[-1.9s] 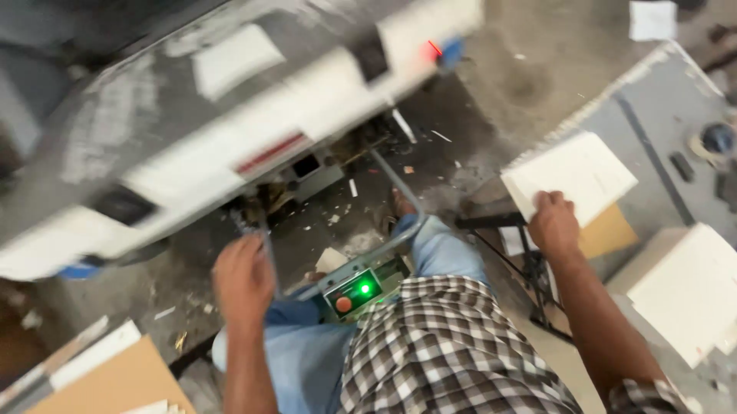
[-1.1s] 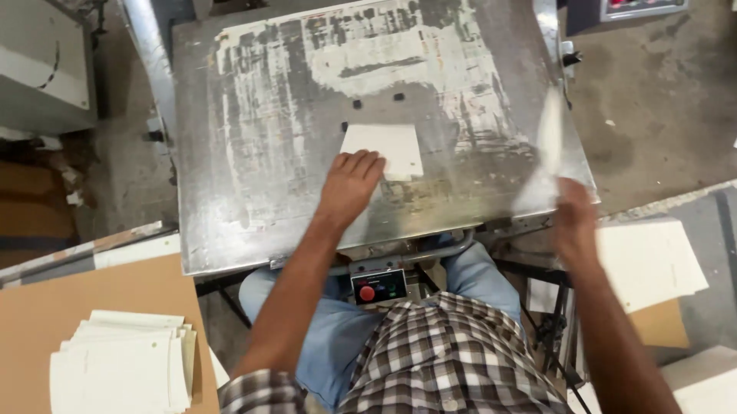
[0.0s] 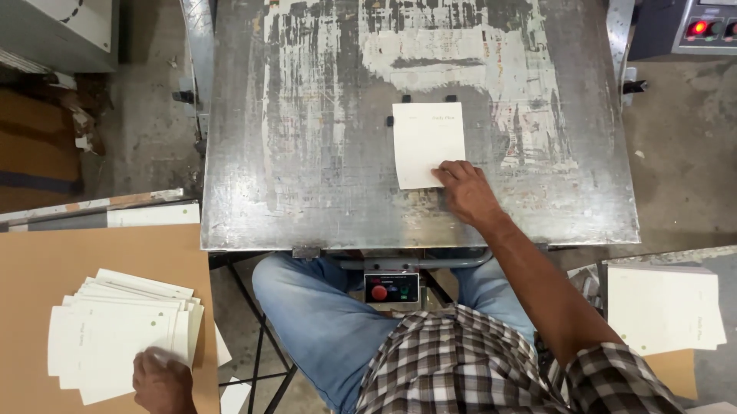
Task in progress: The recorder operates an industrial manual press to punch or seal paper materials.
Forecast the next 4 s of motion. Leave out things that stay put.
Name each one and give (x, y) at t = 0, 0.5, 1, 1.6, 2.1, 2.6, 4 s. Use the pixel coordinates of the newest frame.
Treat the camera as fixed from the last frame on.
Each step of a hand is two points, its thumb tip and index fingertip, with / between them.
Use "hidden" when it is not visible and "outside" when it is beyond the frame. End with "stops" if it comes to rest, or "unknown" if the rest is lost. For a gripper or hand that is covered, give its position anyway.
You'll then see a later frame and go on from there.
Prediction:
white paper card: (115, 343) (132, 338) (132, 338) (132, 338) (132, 338) (132, 338) hidden
white paper card: (428, 145) (429, 151) (455, 36) hidden hidden hidden (98, 330)
white paper card: (662, 308) (662, 308) (662, 308) (662, 308) (665, 290) (639, 281) (428, 146)
left hand: (171, 362)/(153, 352) (205, 355)/(191, 341) (290, 277)/(289, 264) (362, 269)/(366, 255) (356, 270)/(361, 257) (418, 194)/(427, 186) (125, 353)/(124, 342)
right hand: (452, 189)/(437, 171) (421, 183)/(432, 154) (469, 142)/(481, 116) (591, 296)/(632, 291) (606, 301)/(622, 290) (658, 304)/(656, 293) (449, 192)/(436, 171)

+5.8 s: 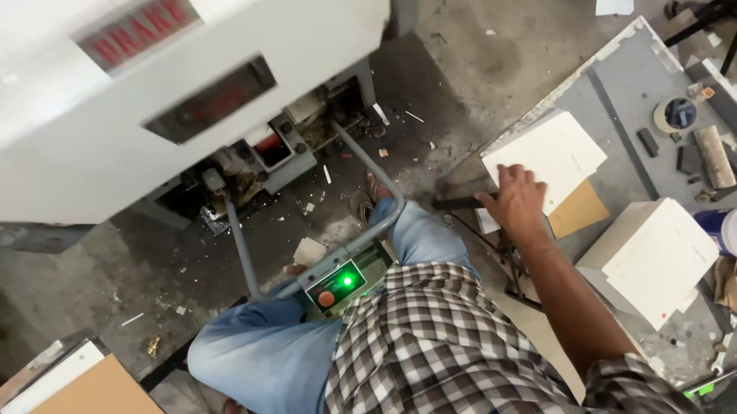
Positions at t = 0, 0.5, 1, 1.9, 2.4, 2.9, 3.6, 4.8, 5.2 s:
white paper card: hidden hidden hidden (239, 175) (17, 370) outside outside stops
white paper card: (544, 161) (542, 160) (543, 167) (532, 109) (279, 175) (254, 174) (254, 180) hidden hidden
right hand: (477, 194)/(496, 167) (503, 193)/(517, 170) (506, 202)/(516, 181) (548, 137)/(540, 127) (330, 210)/(307, 191) (311, 196)/(288, 187) (290, 217)/(282, 181) (496, 222)/(523, 194) (511, 222)/(520, 198)

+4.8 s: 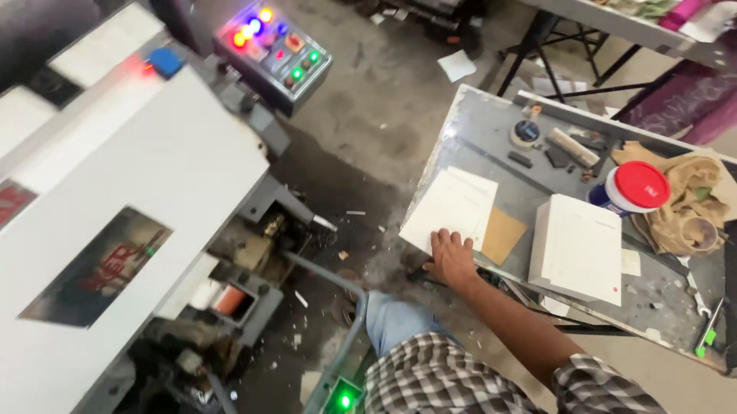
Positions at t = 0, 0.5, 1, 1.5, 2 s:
white paper card: hidden hidden hidden (173, 304) (190, 333)
white paper card: (450, 212) (452, 218) (457, 222) (452, 210) (294, 207)
right hand: (426, 267)/(435, 236) (439, 262)/(438, 239) (451, 263)/(447, 248) (479, 203)/(478, 200) (347, 247)/(326, 237)

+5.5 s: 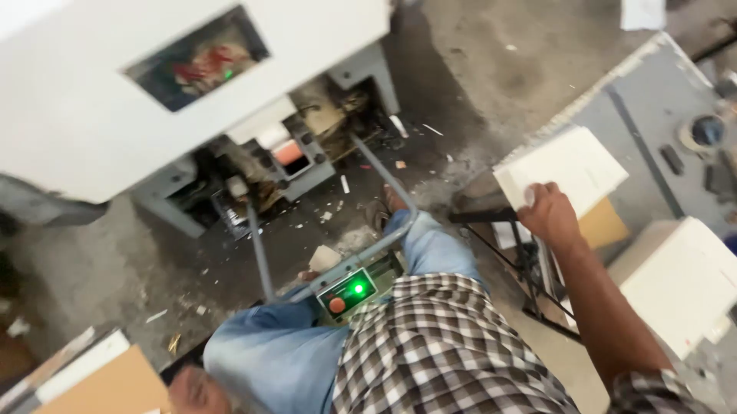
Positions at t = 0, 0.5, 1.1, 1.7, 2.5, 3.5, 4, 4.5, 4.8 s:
white paper card: hidden (253, 124) (258, 196) outside outside stops
white paper card: (560, 175) (552, 180) (350, 130) (269, 172) (269, 175) hidden hidden hidden hidden
right hand: (525, 211)/(533, 190) (595, 180)/(594, 183) (411, 162)/(399, 148) (332, 191)/(310, 180) (317, 214)/(308, 179) (449, 199)/(456, 182) (523, 213)/(544, 191) (523, 215)/(534, 192) (538, 211)/(545, 195)

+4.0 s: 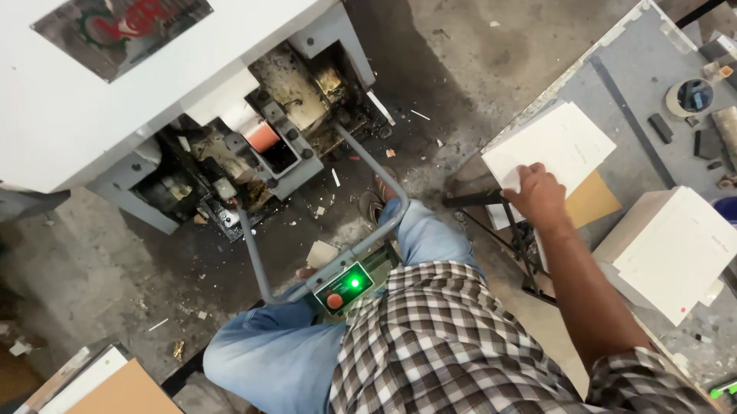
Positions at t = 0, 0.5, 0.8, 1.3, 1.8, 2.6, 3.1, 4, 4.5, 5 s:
white paper card: hidden hidden hidden (239, 175) (128, 254) outside outside stops
white paper card: (548, 151) (538, 157) (550, 152) (544, 150) (324, 137) (268, 168) (271, 169) hidden hidden hidden
right hand: (505, 194)/(525, 170) (505, 195)/(515, 171) (521, 191)/(526, 173) (588, 148)/(591, 147) (370, 168)/(356, 157) (314, 192)/(295, 181) (317, 205)/(295, 180) (365, 182)/(363, 163) (504, 197)/(529, 175) (518, 192)/(523, 170)

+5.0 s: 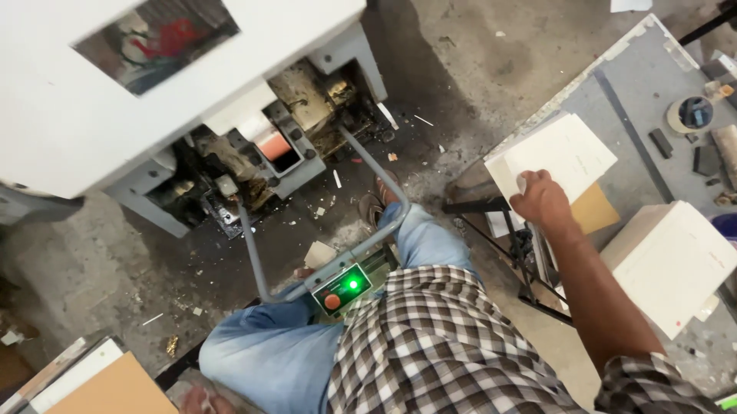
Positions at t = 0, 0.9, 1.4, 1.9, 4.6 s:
white paper card: hidden (272, 160) (151, 267) outside hidden
white paper card: (549, 161) (586, 116) (303, 171) (268, 168) hidden
white paper card: hidden (529, 189) (529, 189) (529, 189) (552, 169)
left hand: (210, 385)/(203, 380) (299, 207)/(299, 188) (152, 299)/(151, 282) outside (200, 389)/(194, 380)
right hand: (518, 197)/(524, 176) (592, 140)/(587, 130) (355, 198)/(332, 184) (320, 188)/(301, 179) (517, 203)/(528, 179)

